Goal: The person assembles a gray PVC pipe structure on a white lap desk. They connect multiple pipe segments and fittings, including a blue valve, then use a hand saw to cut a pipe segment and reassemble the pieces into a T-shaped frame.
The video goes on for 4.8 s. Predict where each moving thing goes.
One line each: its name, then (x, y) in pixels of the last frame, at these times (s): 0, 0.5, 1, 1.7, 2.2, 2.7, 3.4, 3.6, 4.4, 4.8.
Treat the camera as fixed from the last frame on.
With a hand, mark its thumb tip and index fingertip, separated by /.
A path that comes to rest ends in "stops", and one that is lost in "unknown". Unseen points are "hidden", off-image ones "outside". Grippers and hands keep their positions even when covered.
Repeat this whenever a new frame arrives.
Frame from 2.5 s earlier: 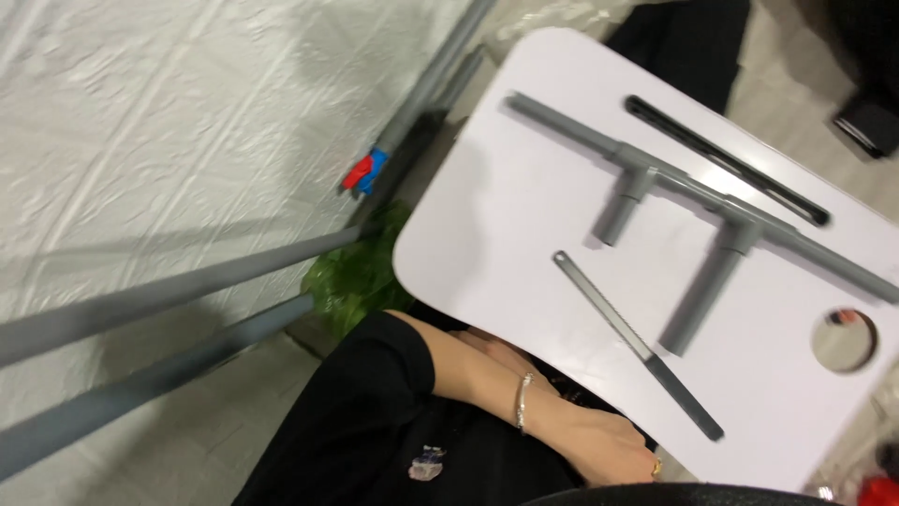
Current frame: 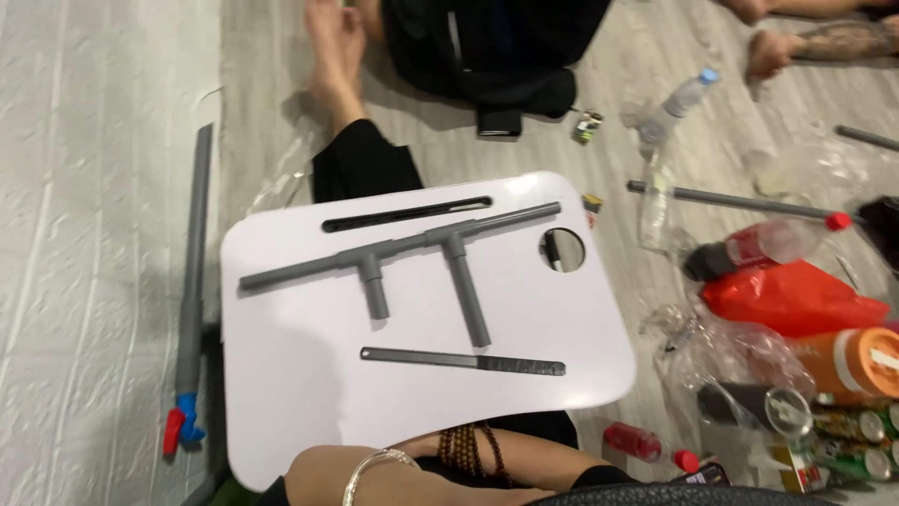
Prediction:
gray PVC pipe frame with two tee fittings: (400, 246) (400, 246) (400, 246) (400, 246) (407, 245) (425, 246) (422, 246) (418, 250) stops
hand saw blade with black handle: (464, 361) (464, 361) (464, 361) (464, 361) (471, 360) (478, 375) (521, 233) (517, 201) (486, 188) (488, 188)
short gray PVC pipe segment: (377, 298) (377, 298) (377, 298) (377, 298) (383, 299) (402, 302) (401, 302) (394, 307) stops

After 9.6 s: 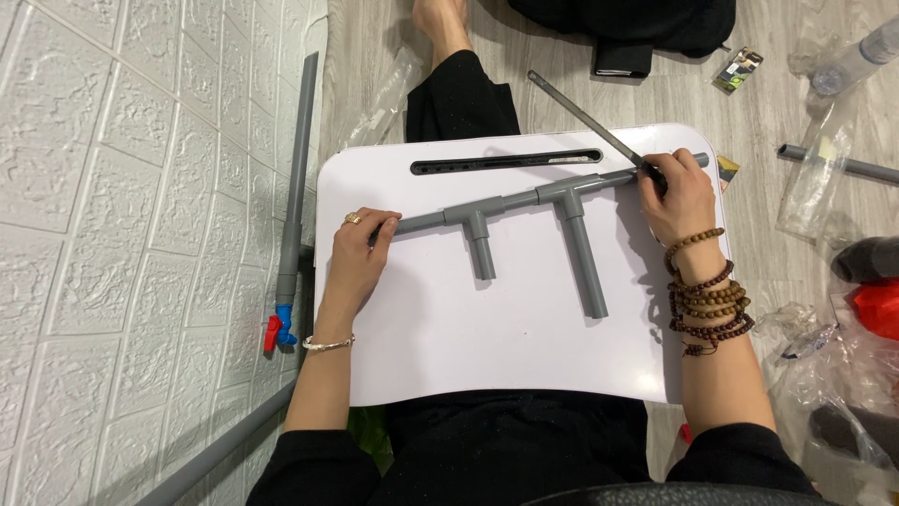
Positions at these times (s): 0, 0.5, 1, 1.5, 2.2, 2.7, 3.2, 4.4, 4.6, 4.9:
gray PVC pipe frame with two tee fittings: (515, 200) (516, 200) (516, 199) (516, 200) (517, 200) (518, 199) (519, 212) (536, 241) (535, 246) (449, 169)
hand saw blade with black handle: (608, 138) (610, 137) (610, 137) (610, 136) (612, 137) (567, 277) (521, 318) (499, 307) stops
short gray PVC pipe segment: (482, 259) (483, 257) (483, 258) (483, 257) (483, 259) (485, 256) (496, 274) (515, 310) (508, 301) (521, 296)
longer gray PVC pipe segment: (653, 171) (654, 171) (655, 171) (655, 170) (654, 170) (652, 166) (648, 164) (750, 131) (781, 150) (550, 21)
left hand: (394, 220)/(403, 221) (395, 220)/(404, 221) (396, 220)/(404, 220) (395, 219)/(404, 220) (365, 206)/(386, 206) (445, 236)/(445, 205) (465, 220)/(462, 216) (530, 270)/(504, 256) (532, 269)/(503, 256) (463, 198)/(432, 195)
right hand: (642, 173)/(645, 162) (643, 174)/(645, 163) (644, 174)/(645, 163) (643, 174)/(647, 162) (641, 174)/(645, 162) (602, 288)/(585, 280) (535, 320)/(541, 297) (493, 310)/(512, 318) (493, 314)/(484, 311) (504, 307)/(516, 292)

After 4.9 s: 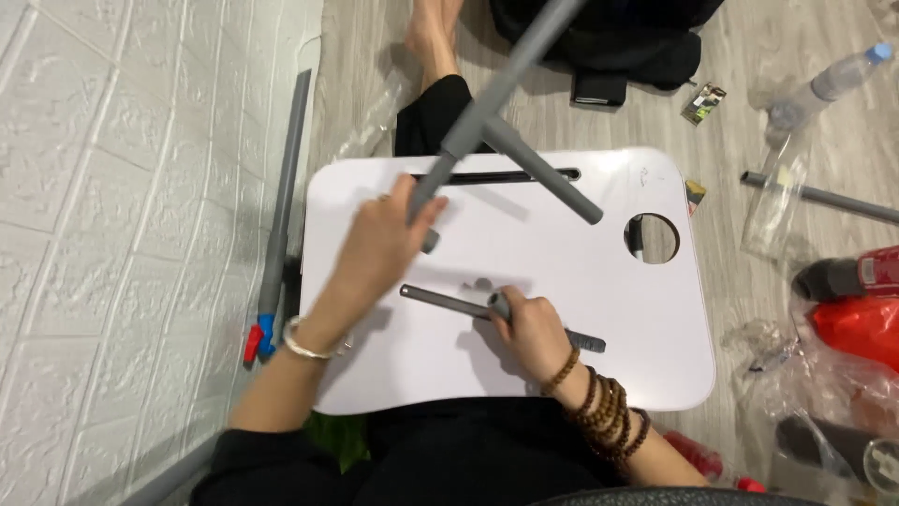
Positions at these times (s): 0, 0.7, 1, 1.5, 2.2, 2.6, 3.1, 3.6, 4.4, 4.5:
gray PVC pipe frame with two tee fittings: (435, 180) (441, 233) (438, 269) (441, 300) (418, 265) (430, 256) (430, 251) (432, 253) (417, 212) (410, 213)
short gray PVC pipe segment: (503, 306) (559, 292) (540, 278) stops
longer gray PVC pipe segment: (534, 45) (604, 161) (591, 245) (611, 296) (579, 317) (533, 317) (529, 319) (529, 317) (616, 266) (608, 279)
left hand: (449, 208)/(419, 204) (440, 248)/(415, 260) (429, 286)/(410, 287) (514, 334)/(502, 287) (488, 248)/(468, 262) (501, 237)/(494, 255) (497, 226)/(483, 251) (499, 228)/(484, 255) (453, 153)/(456, 191) (434, 141)/(441, 178)
right hand: (486, 317)/(499, 302) (582, 280)/(594, 252) (567, 265)/(585, 227) (547, 298)/(562, 289) (569, 287)/(549, 288) (528, 288)/(512, 288) (526, 292)/(511, 284) (525, 289)/(512, 287) (601, 259)/(599, 226) (591, 281)/(593, 242)

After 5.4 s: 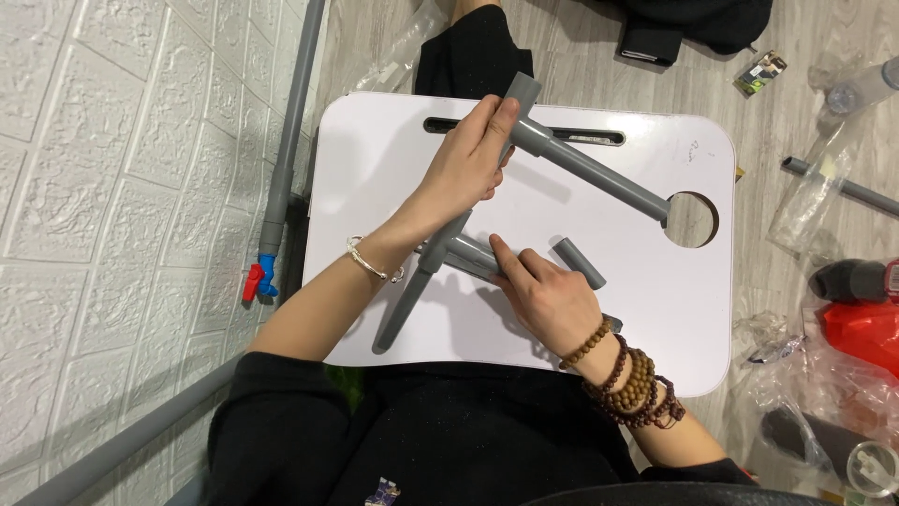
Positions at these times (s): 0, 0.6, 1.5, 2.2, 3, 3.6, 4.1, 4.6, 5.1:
gray PVC pipe frame with two tee fittings: (471, 190) (477, 148) (482, 164) (428, 141) (493, 253) (509, 240) (501, 188) (482, 206) (465, 187)
short gray PVC pipe segment: (579, 264) (579, 264) (579, 264) (589, 259) (649, 259) (660, 239) (660, 118) (597, 130) (538, 58)
longer gray PVC pipe segment: (517, 273) (534, 255) (525, 269) (445, 257) (430, 350) (449, 340) (497, 293) (481, 313) (508, 282)
left hand: (506, 101)/(517, 132) (471, 168)/(471, 197) (480, 186)/(471, 215) (426, 166)/(410, 180) (470, 272)/(453, 272) (497, 269)/(471, 256) (519, 207)/(503, 194) (566, 172)/(545, 181) (519, 106)/(513, 134)
right hand: (498, 269)/(492, 237) (547, 271)/(549, 228) (534, 286)/(534, 255) (589, 269)/(594, 245) (635, 263)/(620, 244) (647, 236)/(629, 221) (599, 261)/(597, 224) (580, 268)/(563, 241) (519, 315)/(533, 269)

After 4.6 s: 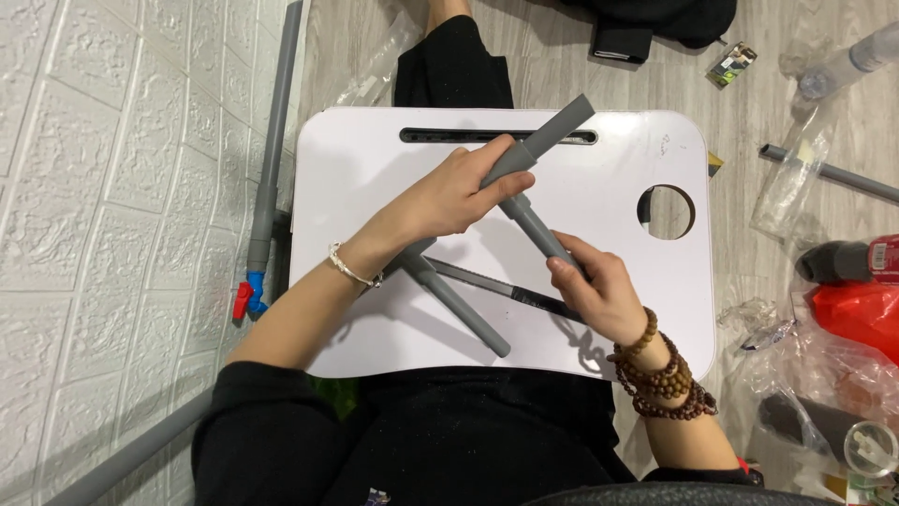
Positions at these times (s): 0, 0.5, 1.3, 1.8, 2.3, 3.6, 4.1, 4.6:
gray PVC pipe frame with two tee fittings: (457, 208) (436, 190) (448, 183) (458, 170) (485, 187) (504, 183) stops
short gray PVC pipe segment: (560, 125) (495, 59) (523, 67) (538, 87) (580, 152) (605, 145) stops
longer gray PVC pipe segment: (465, 313) (491, 281) (491, 278) (482, 268) (473, 279) (491, 272) stops
left hand: (531, 169)/(514, 179) (478, 108)/(479, 135) (453, 193)/(451, 209) (454, 164)/(456, 190) (459, 186)/(465, 164) (364, 323)/(429, 283) (521, 457)/(534, 425) (474, 401)/(483, 384)
right hand: (557, 263)/(539, 236) (502, 313)/(512, 266) (510, 296)/(507, 282) (557, 294)/(548, 267) (555, 301)/(555, 278) (479, 333)/(489, 272) (675, 319)/(676, 274) (633, 394)/(645, 362)

